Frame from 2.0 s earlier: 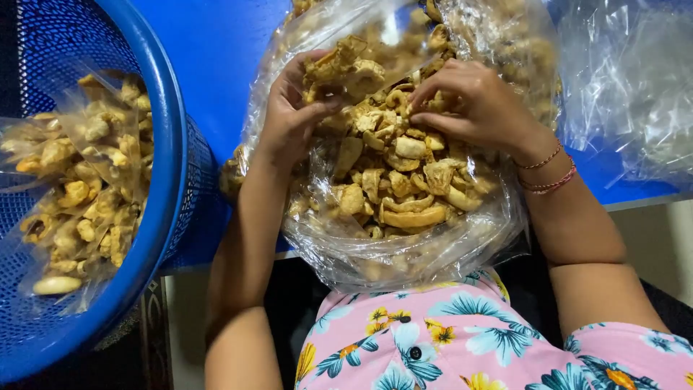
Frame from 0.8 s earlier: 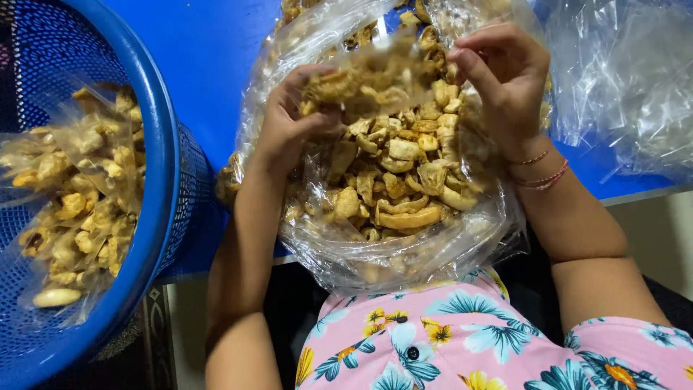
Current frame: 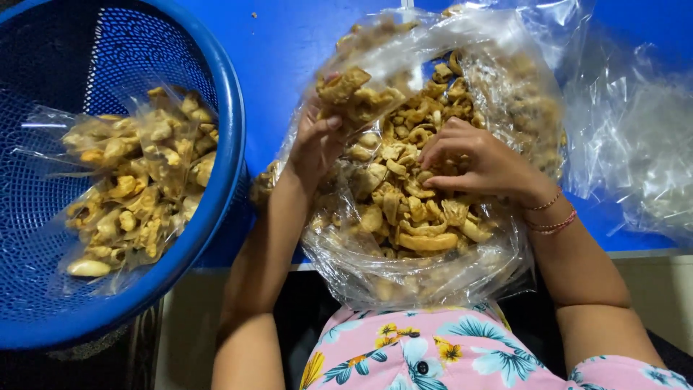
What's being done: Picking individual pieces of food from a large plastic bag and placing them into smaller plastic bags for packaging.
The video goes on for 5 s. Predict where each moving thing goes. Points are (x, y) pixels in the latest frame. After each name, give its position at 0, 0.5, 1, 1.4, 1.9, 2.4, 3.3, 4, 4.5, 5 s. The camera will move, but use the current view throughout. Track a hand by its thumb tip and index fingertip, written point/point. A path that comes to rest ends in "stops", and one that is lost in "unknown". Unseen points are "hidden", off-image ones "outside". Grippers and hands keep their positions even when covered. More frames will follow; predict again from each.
small clear bag of fried snacks: (357, 95) (378, 106) (406, 115) (409, 124) (410, 123) (423, 134) (405, 120) (209, 117) (18, 114) (2, 214)
long fried snack strip: hidden hidden (514, 103) (477, 113) (493, 113) hidden hidden hidden hidden hidden
left hand: (334, 117)/(337, 74) (355, 132)/(351, 80) (377, 144)/(377, 106) (382, 151)/(381, 111) (379, 148)/(379, 110) (399, 164)/(402, 124) (393, 154)/(384, 104) (389, 134)/(391, 115) (390, 130)/(389, 107) (359, 131)/(359, 112)
right hand: (428, 187)/(422, 171) (438, 147)/(440, 119) (518, 110)/(548, 91) (486, 123)/(510, 110) (497, 119)/(518, 108) (446, 146)/(457, 139) (448, 126)/(443, 119) unknown

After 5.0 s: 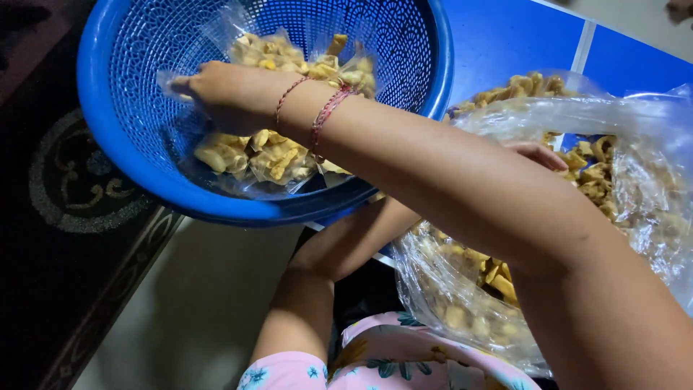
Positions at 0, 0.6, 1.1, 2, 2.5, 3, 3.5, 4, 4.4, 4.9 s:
small clear bag of fried snacks: (177, 87) (220, 103) stops
small clear plastic bag: hidden hidden hidden outside outside (567, 177) (591, 176) (586, 183) (591, 184) (576, 214)
left hand: (509, 173)/(512, 156) (558, 196)/(565, 184) (554, 193)/(561, 182) (542, 192)/(553, 181) (556, 228)/(576, 194) (540, 178)/(552, 169) (545, 183)/(545, 174) (555, 177)/(551, 168) (553, 179)/(560, 162) (528, 186)/(563, 185)
right hand: (212, 99)/(180, 87) (687, 159)/outside outside outside outside (578, 206)/(589, 181) (625, 206)/(641, 178) (610, 205)/(619, 188) (619, 198)/(628, 191) (595, 214)/(598, 197)

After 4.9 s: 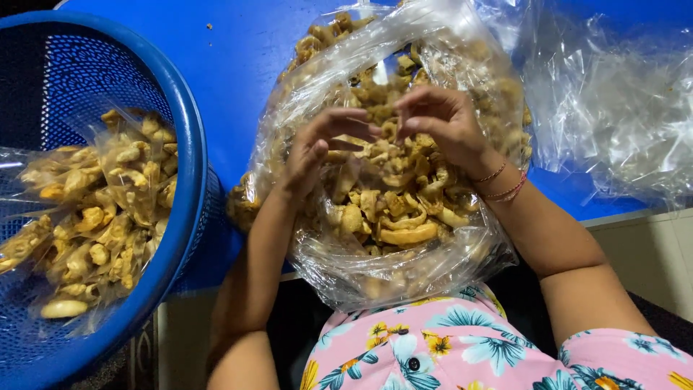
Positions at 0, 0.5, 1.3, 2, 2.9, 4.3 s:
small clear plastic bag: (384, 135) (368, 120) (357, 121) (376, 138) (372, 126) (378, 135)
left hand: (314, 146)/(365, 116) (341, 120)/(335, 111) (345, 103)/(326, 101) (380, 139)/(365, 144) (375, 139)/(374, 137) (391, 154)/(392, 115)
right hand: (403, 124)/(395, 108) (390, 131)/(379, 107) (384, 147)/(391, 128) (387, 141)/(391, 117) (390, 130)/(375, 132) (371, 156)/(379, 137)

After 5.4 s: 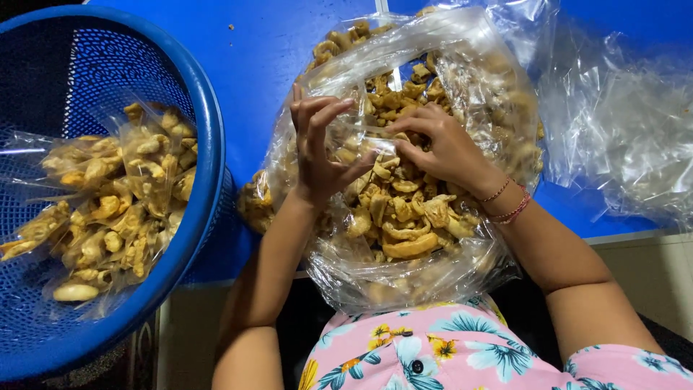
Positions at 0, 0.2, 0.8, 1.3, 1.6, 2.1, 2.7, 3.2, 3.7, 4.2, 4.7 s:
small clear plastic bag: (374, 135) (376, 131) (383, 135) (395, 130) (391, 135) (364, 138) (386, 149) (432, 140) (409, 155) (382, 119) (359, 121)
left hand: (378, 148)/(351, 103) (380, 147)/(353, 102) (396, 144)/(386, 108) (383, 138)/(390, 134) (374, 152)/(384, 149) (369, 145)/(351, 139) (382, 171)/(373, 172) (433, 166)/(446, 137) (428, 197)/(407, 161) (379, 122)/(382, 99) (346, 121)/(347, 107)
right hand: (396, 141)/(389, 130) (399, 132)/(394, 122) (400, 140)/(399, 131) (405, 129)/(405, 120) (411, 131)/(417, 113) (402, 171)/(409, 116) (403, 173)/(407, 162) (453, 149)/(427, 141) (438, 150)/(410, 139) (419, 141)/(397, 126) (412, 155)/(395, 141)

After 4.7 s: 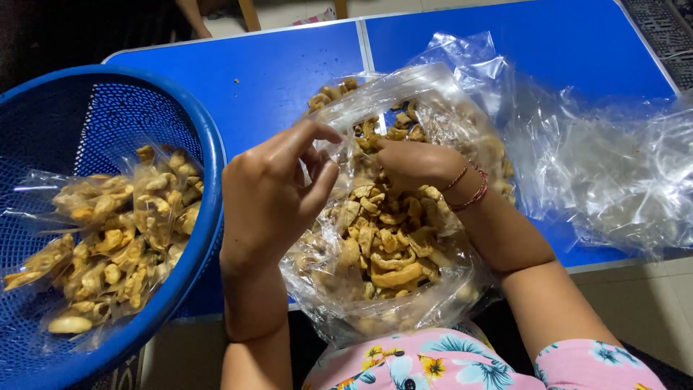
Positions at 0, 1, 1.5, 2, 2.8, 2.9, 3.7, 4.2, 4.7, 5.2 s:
small clear plastic bag: (346, 157) (371, 153) (384, 148) (384, 147) (380, 156) (382, 155) (383, 153) (396, 153) (427, 156) (411, 125)
left hand: (336, 157)/(337, 146) (353, 145)/(356, 134) (372, 140)/(373, 135) (364, 137)/(365, 132) (362, 145)/(366, 137) (361, 146)/(366, 137) (376, 148)/(381, 139) (399, 156)/(404, 141) (439, 162)/(432, 133) (400, 133)/(376, 57)
right hand: (397, 189)/(383, 177) (400, 183)/(385, 150) (401, 179)/(385, 119) (410, 142)/(408, 128) (408, 180)/(401, 174) (403, 183)/(401, 173) (406, 175)/(385, 149) (404, 184)/(390, 170) (419, 173)/(406, 165) (444, 142)/(424, 112)

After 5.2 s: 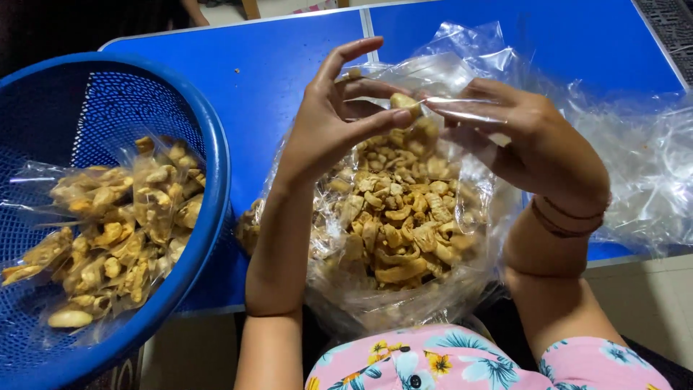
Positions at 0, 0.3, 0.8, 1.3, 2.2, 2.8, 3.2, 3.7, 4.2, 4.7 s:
small clear plastic bag: (417, 117) (413, 116) (413, 115) (429, 114) (419, 113) (386, 133) (248, 118) (259, 121) (253, 123) (237, 129)
left hand: (405, 125)/(382, 45) (415, 122)/(399, 62) (414, 113)/(399, 67) (425, 130)/(418, 86) (426, 136)/(416, 89) (416, 142)/(412, 110) (310, 123)/(276, 86) (319, 128)/(285, 88) (311, 130)/(273, 93) (296, 131)/(258, 102)
right hand: (450, 135)/(430, 103) (434, 139)/(428, 125) (449, 150)/(444, 145) (450, 169)/(422, 156) (478, 161)/(448, 117) (467, 168)/(443, 158) (419, 174)/(391, 144) (391, 199)/(379, 186) (386, 210)/(380, 197) (391, 206)/(389, 211)

